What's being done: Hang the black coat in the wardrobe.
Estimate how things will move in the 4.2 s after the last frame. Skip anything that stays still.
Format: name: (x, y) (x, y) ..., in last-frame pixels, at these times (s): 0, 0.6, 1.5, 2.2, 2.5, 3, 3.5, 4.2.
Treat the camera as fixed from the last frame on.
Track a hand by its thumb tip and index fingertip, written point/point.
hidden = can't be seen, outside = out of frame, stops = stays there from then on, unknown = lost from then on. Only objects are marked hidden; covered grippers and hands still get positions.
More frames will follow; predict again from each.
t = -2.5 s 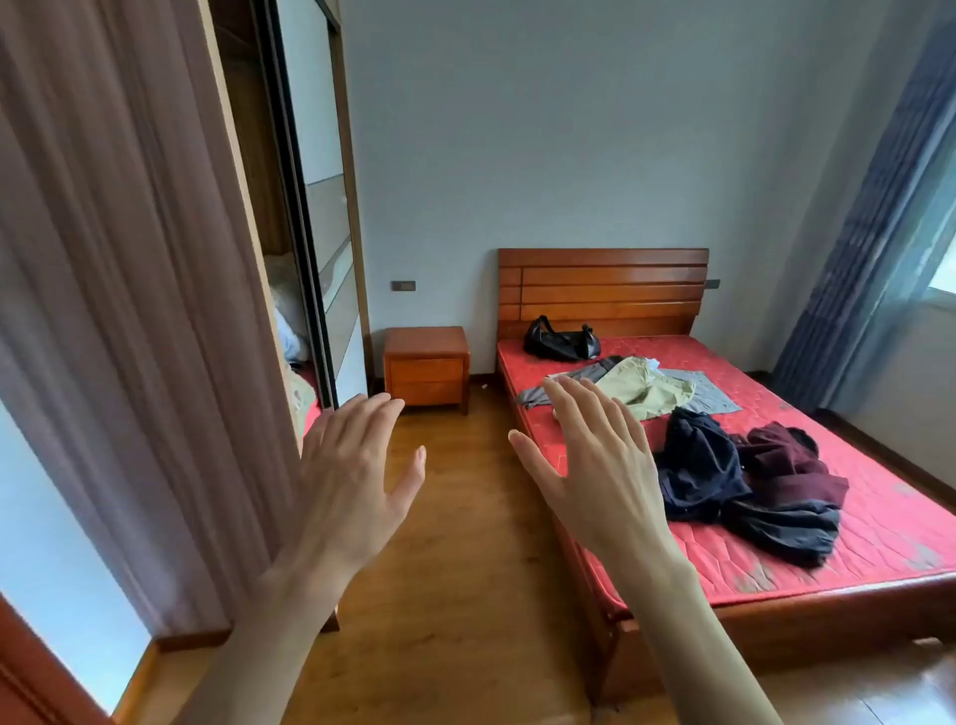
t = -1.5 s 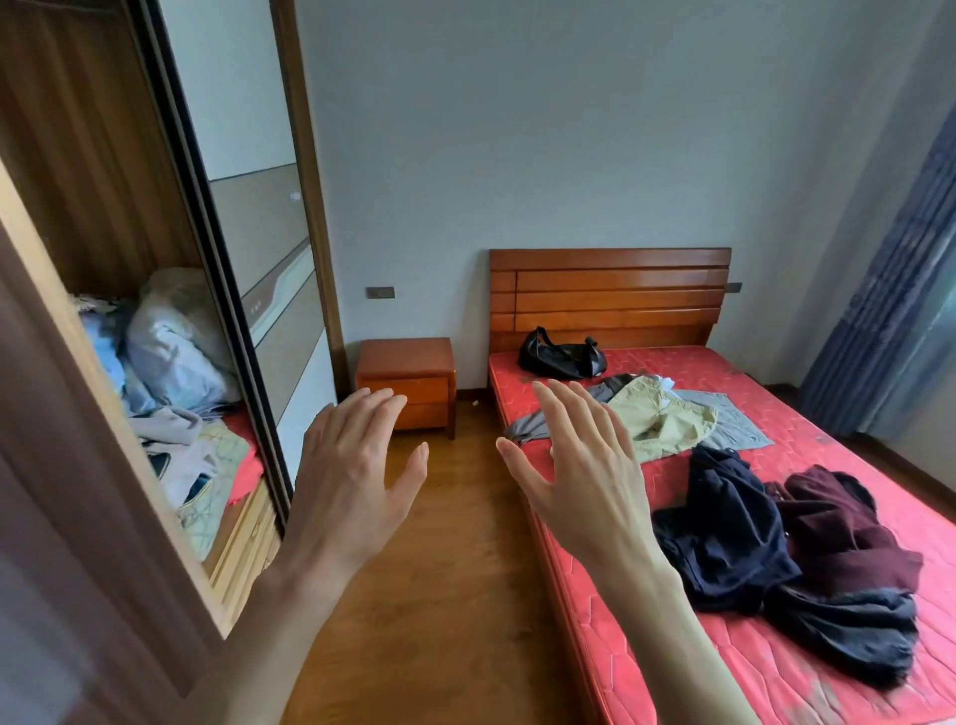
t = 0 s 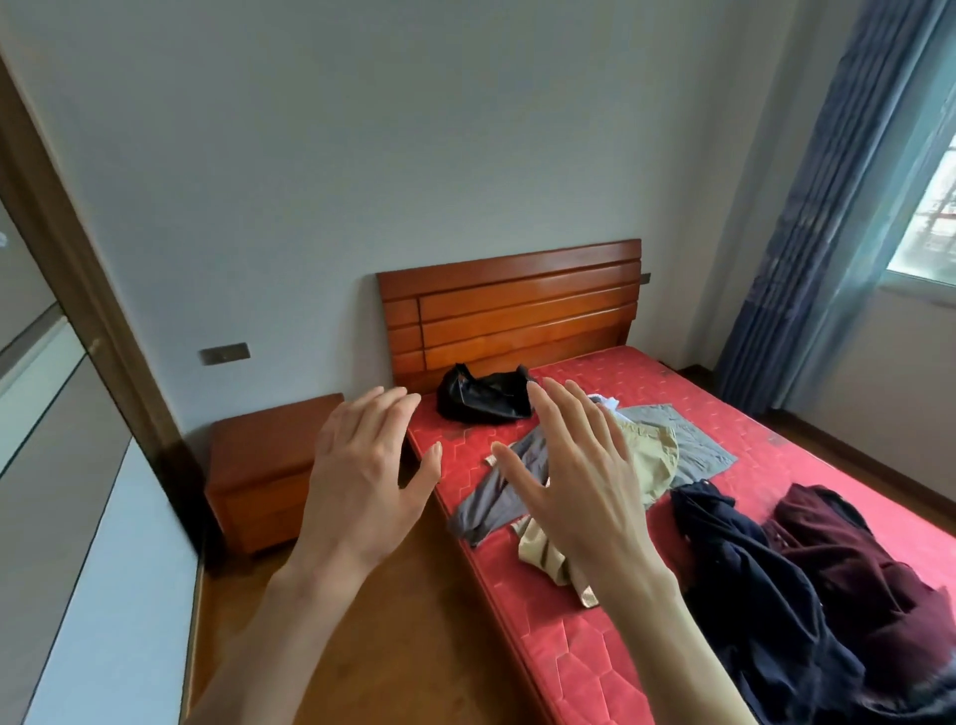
dark navy-black coat: (759, 613) (759, 613) (759, 613) (759, 613) (759, 613) (759, 613) (759, 613) (758, 572)
left hand: (435, 442)/(413, 398) (577, 357)/(562, 329) (694, 374)/(695, 355) (721, 461)/(726, 449) (717, 521)/(723, 510) (712, 597)/(718, 591) (762, 623)/(771, 616) (782, 612)/(796, 605)
right hand: (500, 443)/(538, 384) (639, 371)/(674, 340) (767, 396)/(814, 379) (772, 506)/(808, 498) (762, 565)/(793, 550) (745, 672)/(780, 668) (811, 679)/(866, 706) (792, 614)/(800, 621)

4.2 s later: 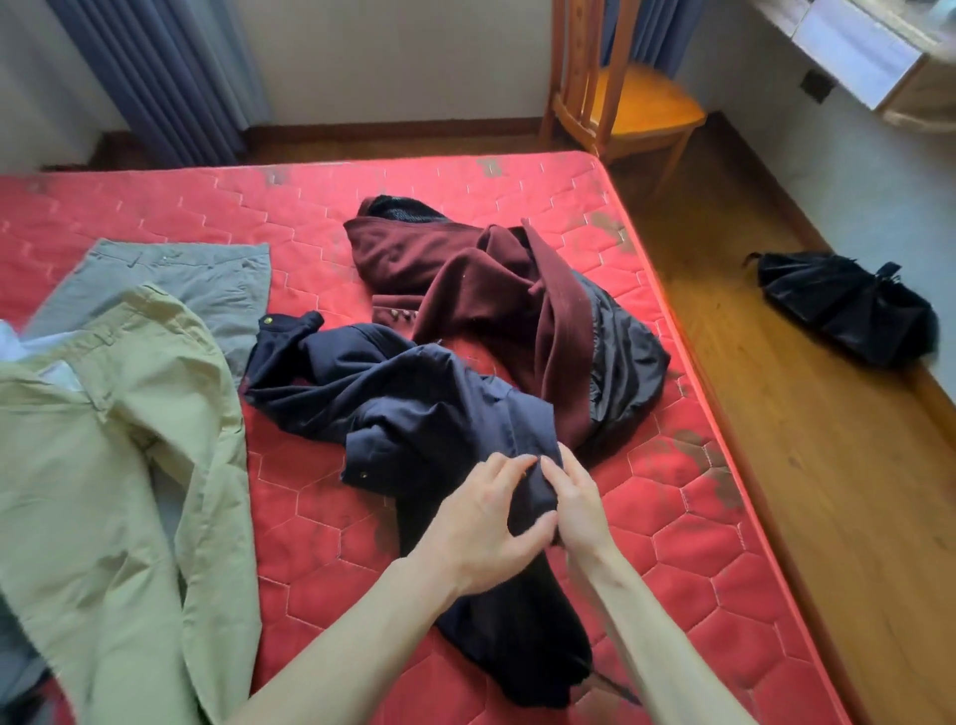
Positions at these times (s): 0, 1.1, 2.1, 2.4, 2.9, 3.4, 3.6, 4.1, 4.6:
dark navy-black coat: (456, 448) (256, 522) hidden hidden (132, 592) (238, 309) (292, 188) (366, 218) hidden
left hand: (555, 516)/(538, 460) (35, 364)/(72, 303) unknown
right hand: (535, 464)/(535, 445) (334, 375)/(287, 370) unknown

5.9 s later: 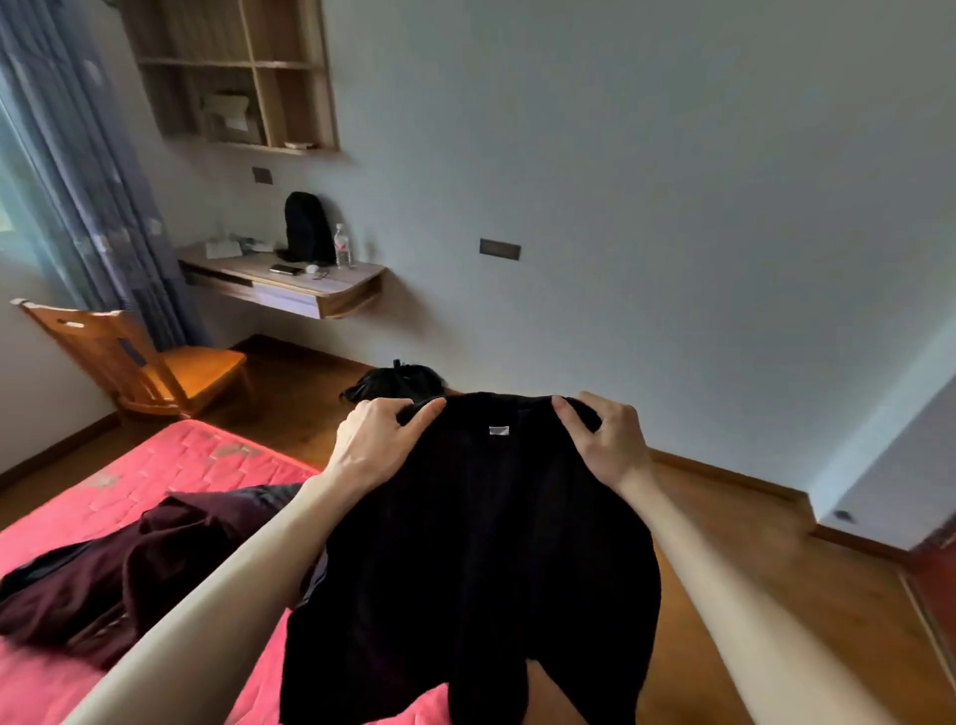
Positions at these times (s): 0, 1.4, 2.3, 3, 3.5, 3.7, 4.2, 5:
dark navy-black coat: (485, 561) outside outside hidden hidden hidden hidden hidden
left hand: (441, 395)/(414, 430) outside outside unknown
right hand: (557, 397)/(573, 428) outside unknown

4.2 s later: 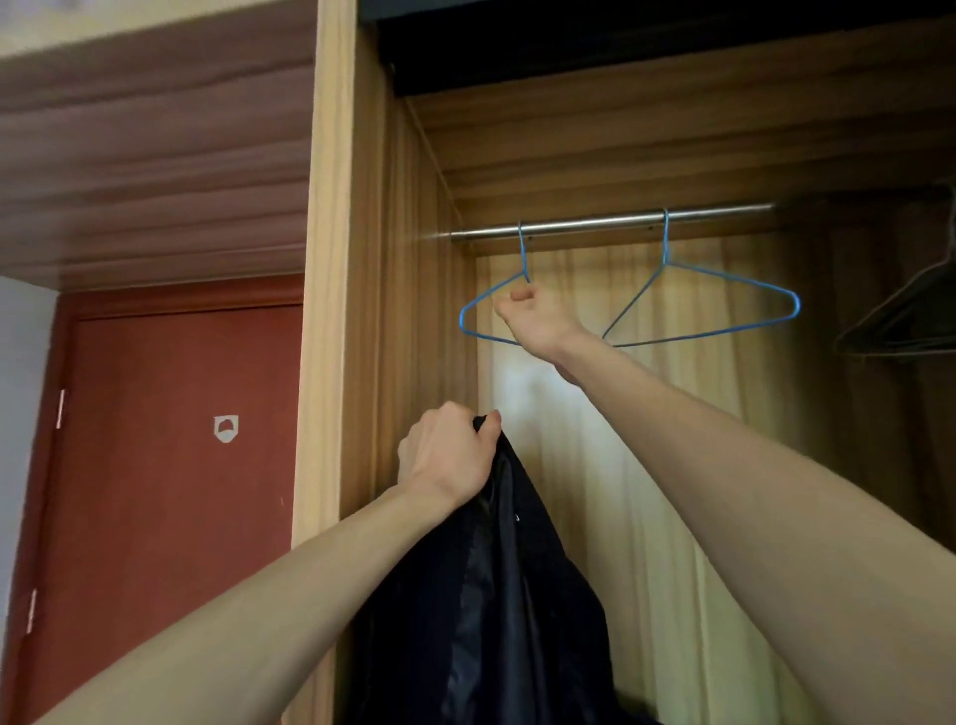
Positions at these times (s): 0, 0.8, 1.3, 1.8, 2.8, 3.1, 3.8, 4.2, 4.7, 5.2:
dark navy-black coat: (485, 598) (487, 600) (482, 643) outside outside outside outside outside outside outside
blue wire hanger: (500, 314) (557, 294) (557, 347) (677, 573) outside outside outside outside outside outside
left hand: (494, 405)/(472, 455) (500, 418)/(473, 460) (501, 435)/(477, 482) (521, 481)/(487, 530) (631, 611)/(573, 660) (677, 712)/outside outside outside outside outside
right hand: (496, 298)/(510, 296) (553, 296)/(544, 297) (575, 353)/(574, 366) (686, 485)/(655, 505) (727, 722)/outside outside outside outside outside outside

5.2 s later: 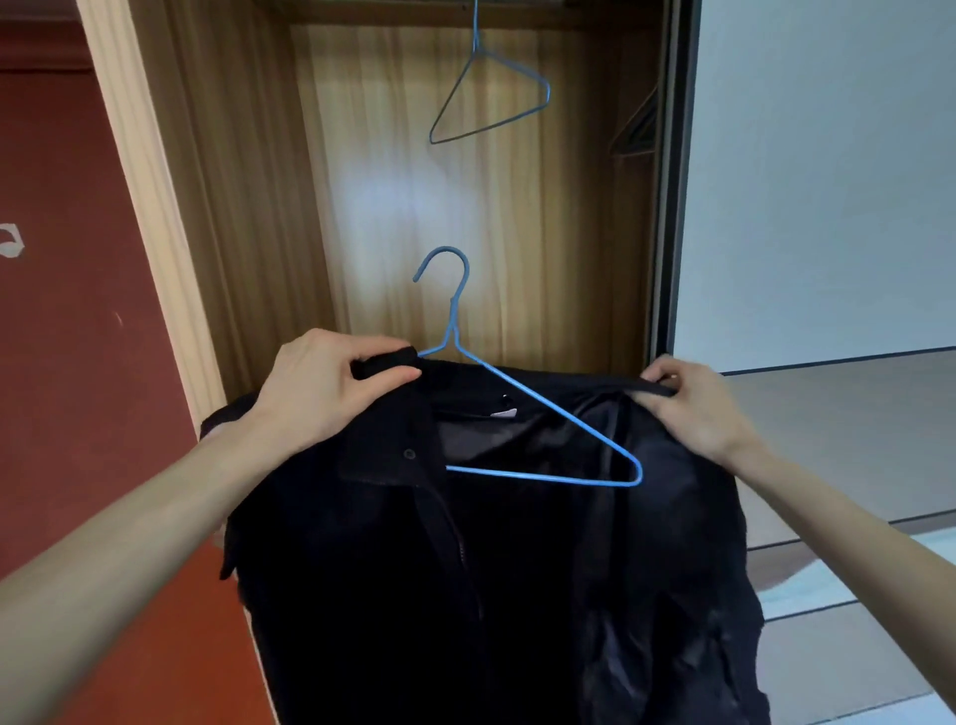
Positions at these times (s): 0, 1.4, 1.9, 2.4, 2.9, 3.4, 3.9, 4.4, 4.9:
dark navy-black coat: (493, 561) (513, 540) (534, 537) (516, 544) (497, 544) (511, 438) (507, 317) (437, 249) (418, 204)
blue wire hanger: (478, 419) (500, 371) (507, 372) (528, 384) (513, 385) (501, 244) (462, 91) (411, 67) (363, 37)
left hand: (416, 366)/(415, 354) (403, 406)/(404, 354) (485, 318)/(454, 353) (506, 324)/(480, 359) (488, 330)/(464, 362) (465, 201)/(441, 211) (434, 106)/(397, 76) (381, 139)/(356, 120) (369, 81)/(356, 80)
right hand: (630, 394)/(642, 399) (576, 350)/(574, 361) (566, 343)/(549, 290) (598, 345)/(625, 392) (585, 397)/(579, 369) (584, 230)/(582, 233) (525, 54)/(528, 58) (455, 45)/(465, 43) (404, 28)/(415, 26)

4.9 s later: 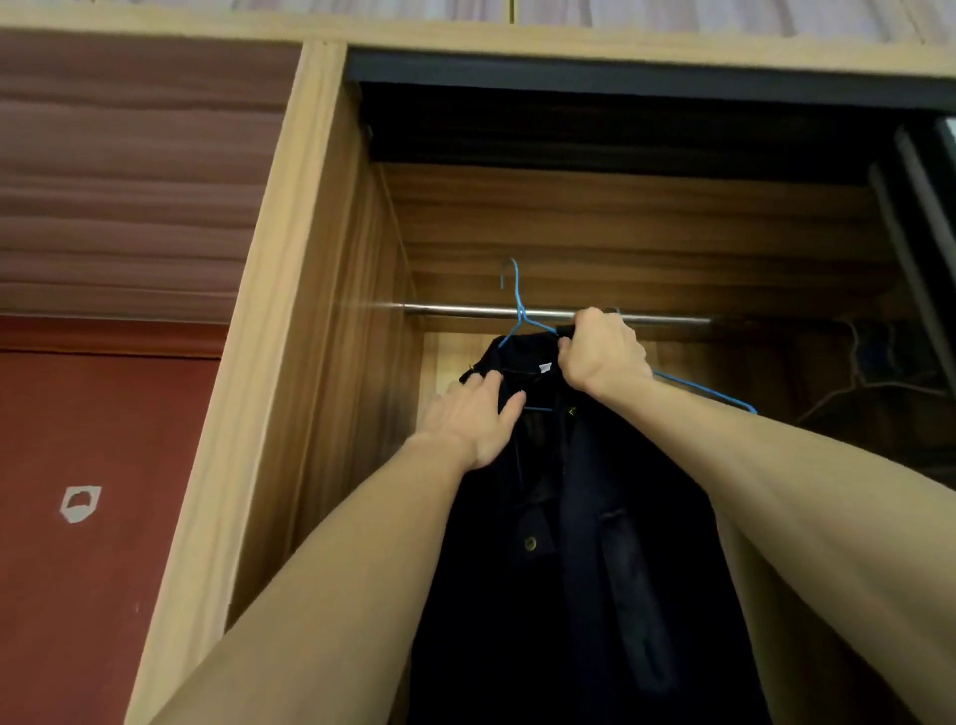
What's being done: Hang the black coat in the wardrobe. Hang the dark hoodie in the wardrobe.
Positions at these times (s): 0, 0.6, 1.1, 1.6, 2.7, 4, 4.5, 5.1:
dark navy-black coat: (568, 538) (503, 529) (476, 572) (472, 713) (472, 713) hidden hidden hidden
blue wire hanger: (523, 351) (491, 356) (484, 368) (458, 372) hidden hidden hidden hidden
left hand: (520, 390)/(500, 386) (466, 381)/(449, 380) (452, 376)/(442, 379) (487, 420)/(485, 399) unknown
right hand: (567, 344)/(576, 342) (518, 366)/(522, 358) (485, 379)/(488, 384) (510, 454)/(536, 401) unknown

